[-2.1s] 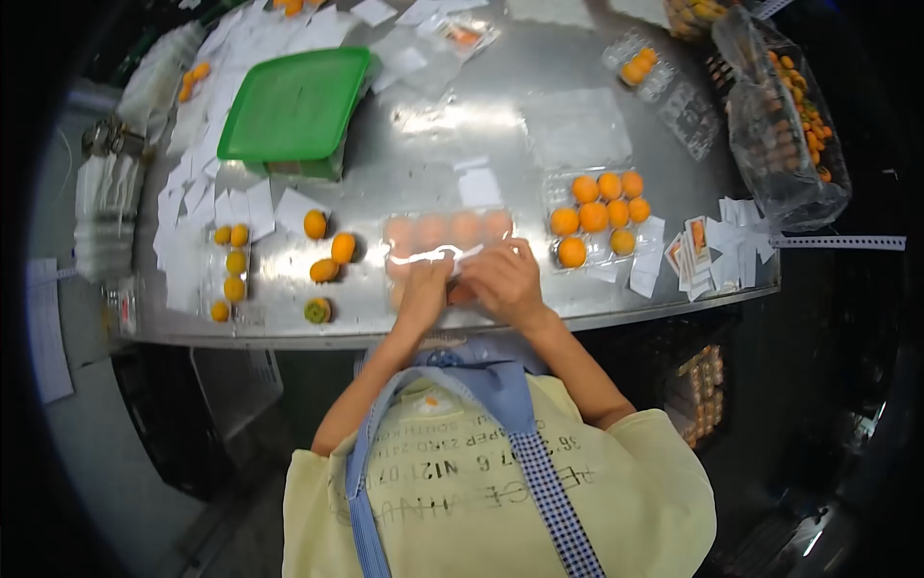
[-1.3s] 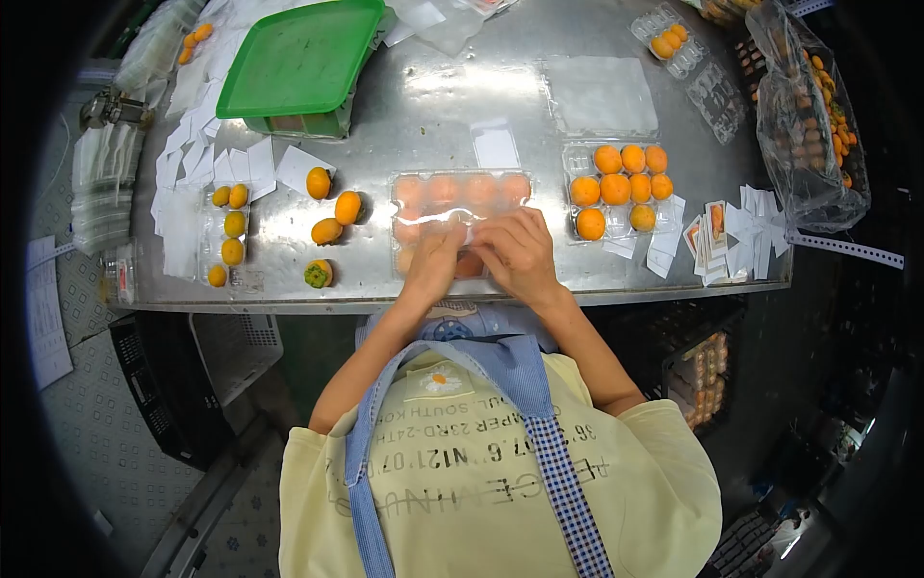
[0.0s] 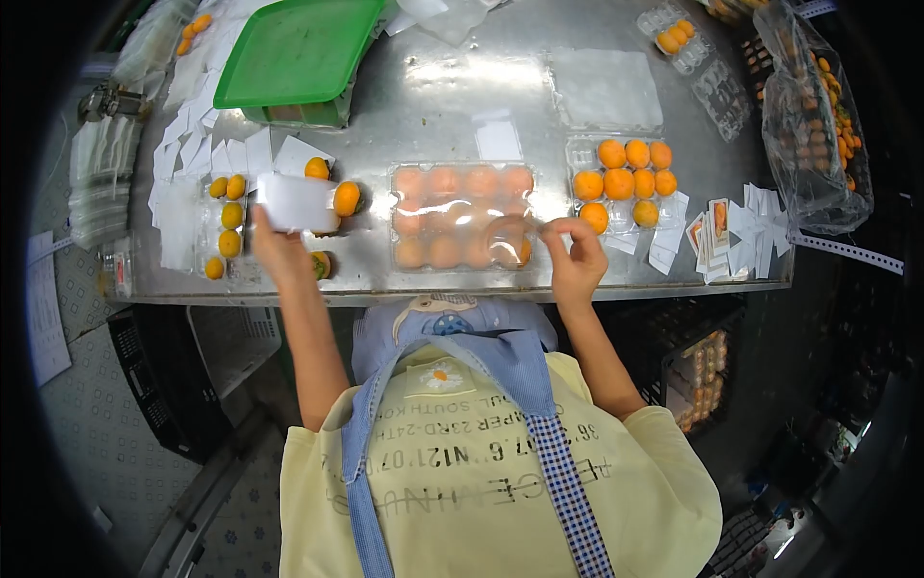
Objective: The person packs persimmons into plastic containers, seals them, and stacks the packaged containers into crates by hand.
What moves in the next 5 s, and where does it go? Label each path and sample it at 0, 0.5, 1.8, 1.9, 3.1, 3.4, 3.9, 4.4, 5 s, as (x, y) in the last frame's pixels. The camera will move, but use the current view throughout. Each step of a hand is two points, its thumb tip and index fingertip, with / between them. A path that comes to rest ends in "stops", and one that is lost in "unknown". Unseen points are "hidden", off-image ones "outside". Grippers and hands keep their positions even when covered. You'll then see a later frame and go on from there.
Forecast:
clear clamshell box of twelve persimmons: (462, 217) (462, 217) (462, 217) (462, 217) (455, 216) (451, 214) (450, 215) (434, 226) (428, 226)
persimmon label sticker: (513, 236) (456, 222) (455, 216) (455, 216) (446, 219) (440, 220) (436, 223) hidden hidden
white label backing paper: (297, 204) (374, 295) (404, 282) (396, 288) (391, 314) (399, 309) (404, 305) (403, 304) (410, 321)
left hand: (255, 206)/(271, 192) (390, 233)/(397, 225) (425, 225)/(411, 233) (416, 225)/(398, 230) (403, 271)/(386, 253) (406, 260)/(386, 247) (392, 260)/(384, 244) (399, 254)/(385, 242) (440, 260)/(436, 245)
right hand: (544, 232)/(551, 229) (492, 211)/(495, 209) (494, 208)/(504, 195) (506, 202)/(517, 185) (409, 266)/(377, 257) (402, 266)/(371, 257) (378, 264)/(367, 253) (391, 239)/(364, 227) (383, 257)/(362, 227)

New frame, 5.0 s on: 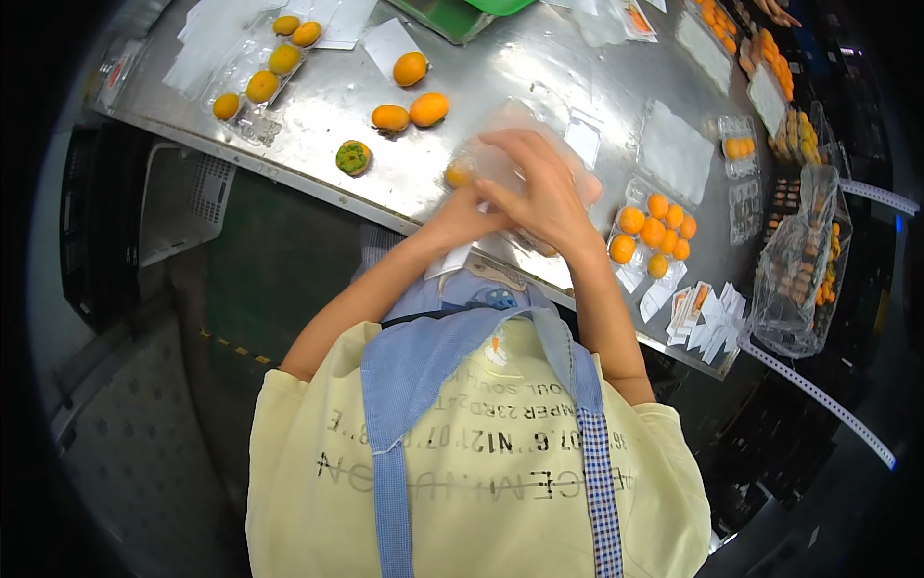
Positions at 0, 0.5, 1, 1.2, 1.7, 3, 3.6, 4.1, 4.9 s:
persimmon label sticker: hidden (547, 169) (563, 169) (569, 169) (576, 137) (547, 91) (552, 91) (568, 103) (567, 104)
white label backing paper: (450, 260) (467, 250) (496, 249) (506, 249) (532, 227) hidden hidden hidden hidden
left hand: (524, 215)/(513, 200) (529, 211)/(518, 212) (547, 201)/(540, 207) (552, 201)/(546, 208) (581, 157)/(571, 169) (488, 76)/(471, 64) (491, 83)/(487, 69) (514, 98)/(508, 84) (515, 92)/(507, 89)
right hand: (494, 182)/(491, 141) (561, 262)/(562, 251) (559, 262)/(559, 252) (557, 263)/(558, 253) (551, 260)/(553, 252) (698, 286)/(704, 282) (599, 170)/(597, 167) (613, 165)/(611, 167) (604, 165)/(611, 168)

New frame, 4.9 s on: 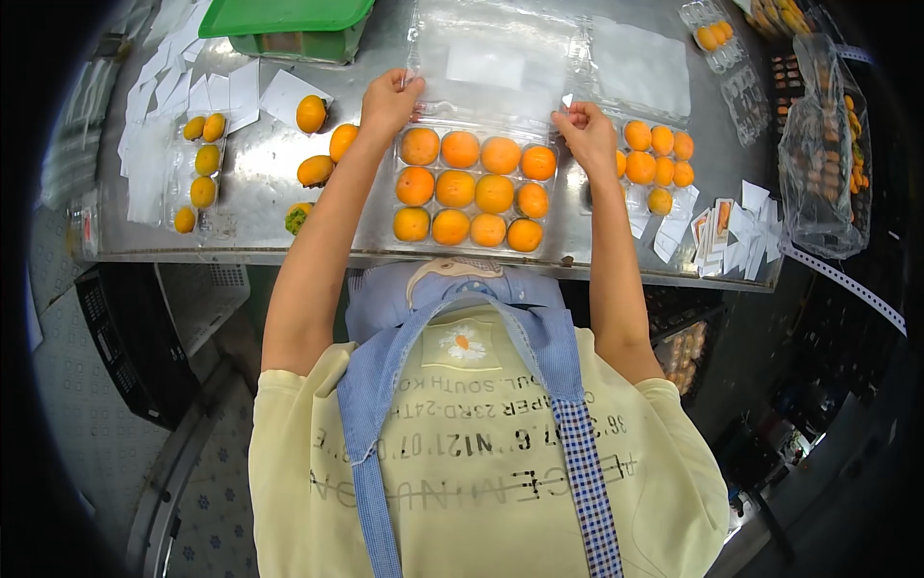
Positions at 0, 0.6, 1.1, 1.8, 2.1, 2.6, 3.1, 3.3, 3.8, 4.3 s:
clear clamshell box of twelve persimmons: (478, 168) (478, 168) (478, 168) (478, 170) (474, 190) (476, 195) (474, 195) (480, 175) (487, 150) (489, 151)
persimmon label sticker: (485, 66) hidden hidden hidden hidden (472, 189) (472, 187) (479, 167) (486, 142) (486, 142)
left hand: (422, 82)/(417, 80) (423, 85)/(400, 74) (418, 87)/(409, 78) (418, 99)/(411, 78) (388, 163)/(412, 114) (367, 219)/(408, 184) (395, 240)/(388, 208) (409, 222)/(392, 186) (438, 198)/(440, 197) (438, 196)/(441, 196)
right hand: (555, 115)/(567, 113) (572, 122)/(571, 117) (557, 167)/(565, 146) (539, 203)/(556, 177) (613, 192)/(586, 181) (555, 241)/(547, 235) (544, 253)/(542, 234) (551, 237)/(548, 218) (549, 218)/(553, 198) (528, 221)/(517, 219)

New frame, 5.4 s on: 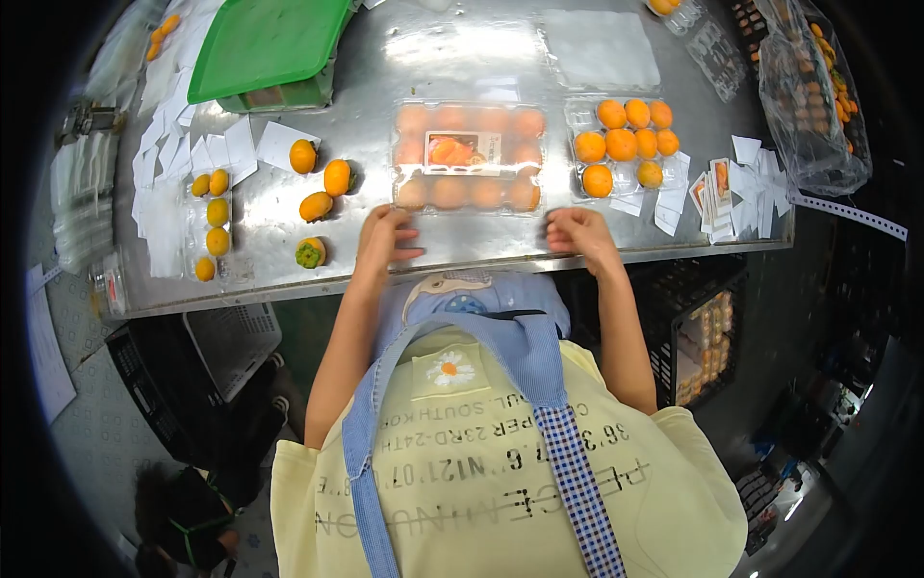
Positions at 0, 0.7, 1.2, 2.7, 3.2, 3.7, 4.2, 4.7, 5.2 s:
clear clamshell box of twelve persimmons: (468, 158) (472, 184) (472, 188) (203, 405) (145, 369) (123, 359) (136, 326) (138, 320) (140, 341)
persimmon label sticker: (462, 152) (468, 182) (466, 186) (205, 411) (148, 375) hidden hidden hidden hidden
left hand: (405, 206)/(403, 209) (403, 202)/(399, 213) (401, 204)/(401, 214) (215, 446)/(215, 428) (189, 420)/(190, 410) (159, 410)/(159, 405) (151, 376)/(153, 371) (141, 327)/(136, 331) (132, 348)/(129, 343)
right hand: (556, 216)/(549, 219) (543, 203)/(544, 213) (542, 207)/(541, 214) (196, 406)/(197, 387) (129, 380)/(129, 357) (117, 369)/(109, 357) (131, 339)/(124, 329) (129, 342)/(126, 343) (137, 350)/(135, 351)

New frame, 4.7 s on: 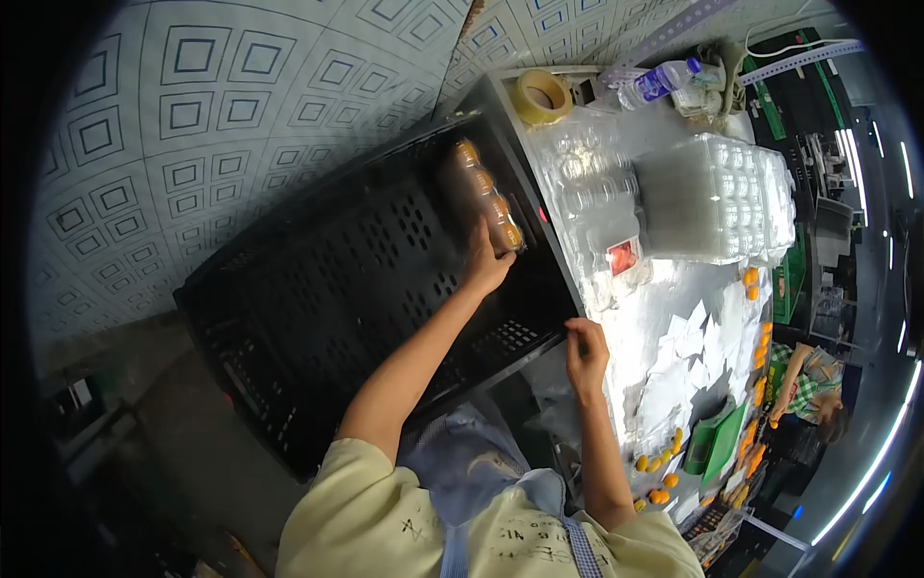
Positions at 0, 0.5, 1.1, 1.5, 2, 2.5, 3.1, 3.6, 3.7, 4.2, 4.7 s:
clear clamshell box of twelve persimmons: (481, 199) (452, 214) (414, 193) (418, 192) (433, 230) (429, 240) (429, 240) hidden hidden hidden hidden
persimmon label sticker: hidden hidden (425, 201) (427, 205) (437, 228) (458, 241) hidden hidden hidden hidden hidden
left hand: (508, 253)/(479, 212) (460, 212)/(471, 204) (423, 199)/(399, 184) (407, 180)/(414, 133) (409, 235)/(413, 202) (432, 250)/(430, 241) (623, 488)/(628, 485) (657, 508)/(659, 503) (661, 514)/(662, 510) (653, 529)/(650, 524) (658, 522)/(656, 522)
right hand: (574, 333)/(573, 324) (558, 351)/(556, 344) (554, 352)/(557, 343) (552, 355)/(556, 343) (559, 392)/(559, 385) (525, 473)/(524, 468) (535, 522)/(535, 518) (575, 534)/(575, 531) (582, 537)/(581, 534) (625, 558)/(627, 557) (656, 540)/(655, 537)

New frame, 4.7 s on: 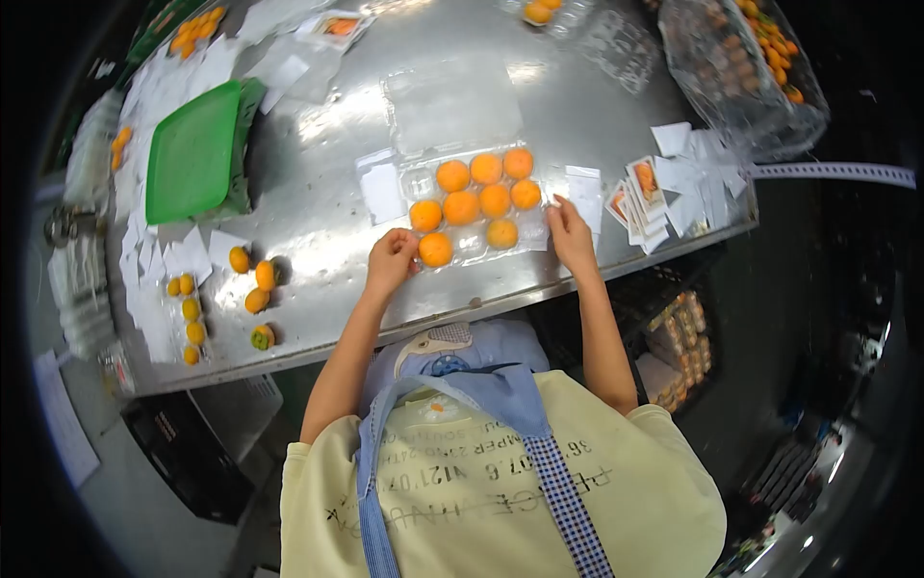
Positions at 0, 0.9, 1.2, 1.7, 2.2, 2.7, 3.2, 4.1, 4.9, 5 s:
partly filled clear clamshell box of persimmons: (472, 199) (378, 262) stops
orange persimmon: (517, 163) (432, 219) (431, 232) (409, 288) (396, 283) (393, 285) (393, 272) (435, 217) hidden hidden
left hand: (415, 238)/(417, 241) (312, 294)/(310, 279) (352, 280)/(353, 256) (386, 302)/(393, 266) (381, 313)/(361, 272) (380, 310)/(365, 276) (361, 287)/(370, 262) (345, 289)/(344, 274) stops
right hand: (550, 210)/(554, 199) (428, 237)/(426, 202) (419, 256)/(419, 215) (397, 269)/(390, 254) (409, 252)/(395, 258) (389, 292)/(388, 266) (385, 304)/(378, 255) (429, 235)/(426, 202) (390, 244)/(394, 216) (388, 243)/(392, 214)

